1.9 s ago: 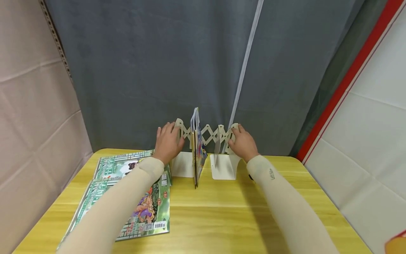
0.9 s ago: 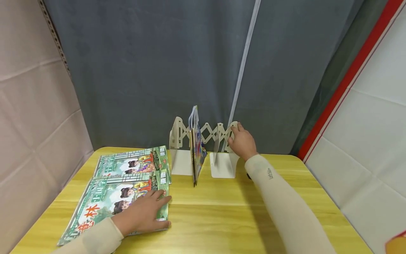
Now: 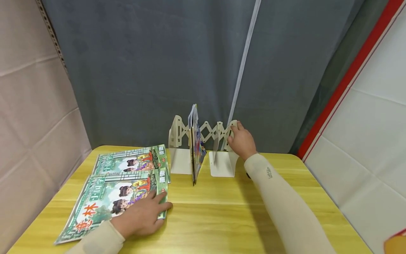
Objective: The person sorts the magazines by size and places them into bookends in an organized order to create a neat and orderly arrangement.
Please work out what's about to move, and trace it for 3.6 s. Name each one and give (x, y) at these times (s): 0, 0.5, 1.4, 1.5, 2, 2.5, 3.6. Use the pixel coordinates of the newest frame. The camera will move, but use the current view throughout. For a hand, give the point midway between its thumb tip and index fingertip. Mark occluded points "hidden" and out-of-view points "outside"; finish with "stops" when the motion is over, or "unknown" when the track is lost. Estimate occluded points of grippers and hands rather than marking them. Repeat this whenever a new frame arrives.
green illustrated magazine with blue back cover: (114, 203) (115, 203) (115, 202) (115, 201) (114, 199) (116, 191) (146, 182)
left hand: (167, 212) (165, 214) (161, 210) (161, 209) (153, 203) (148, 191) (158, 171)

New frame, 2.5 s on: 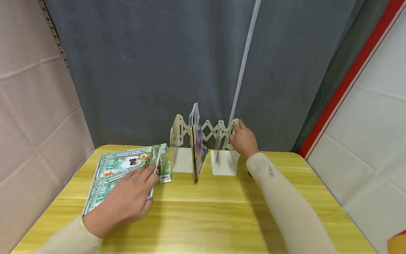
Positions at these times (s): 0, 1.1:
green illustrated magazine with blue back cover: (117, 189) (147, 180)
left hand: (150, 190) (159, 169)

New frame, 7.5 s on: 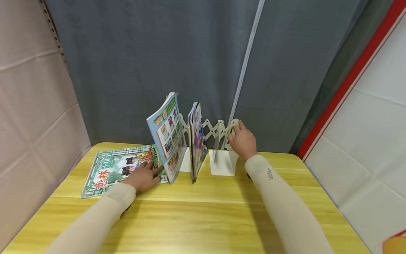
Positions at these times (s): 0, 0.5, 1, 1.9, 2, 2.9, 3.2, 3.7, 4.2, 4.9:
green illustrated magazine with blue back cover: (126, 169) (123, 170) (121, 174) (119, 175) (119, 175) (116, 176) (117, 176) (119, 173) (126, 165) (124, 166)
left hand: (161, 173) (161, 179) (161, 182) (158, 185) (158, 185) (154, 170) (153, 169) (144, 163) (134, 158) (113, 151)

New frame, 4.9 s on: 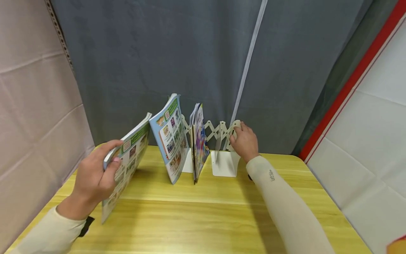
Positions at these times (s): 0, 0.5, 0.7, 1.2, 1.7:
green illustrated magazine with blue back cover: (127, 166) (123, 169) (114, 171) (121, 185) (153, 177)
left hand: (117, 151) (95, 154) (81, 158) (83, 171) (130, 165)

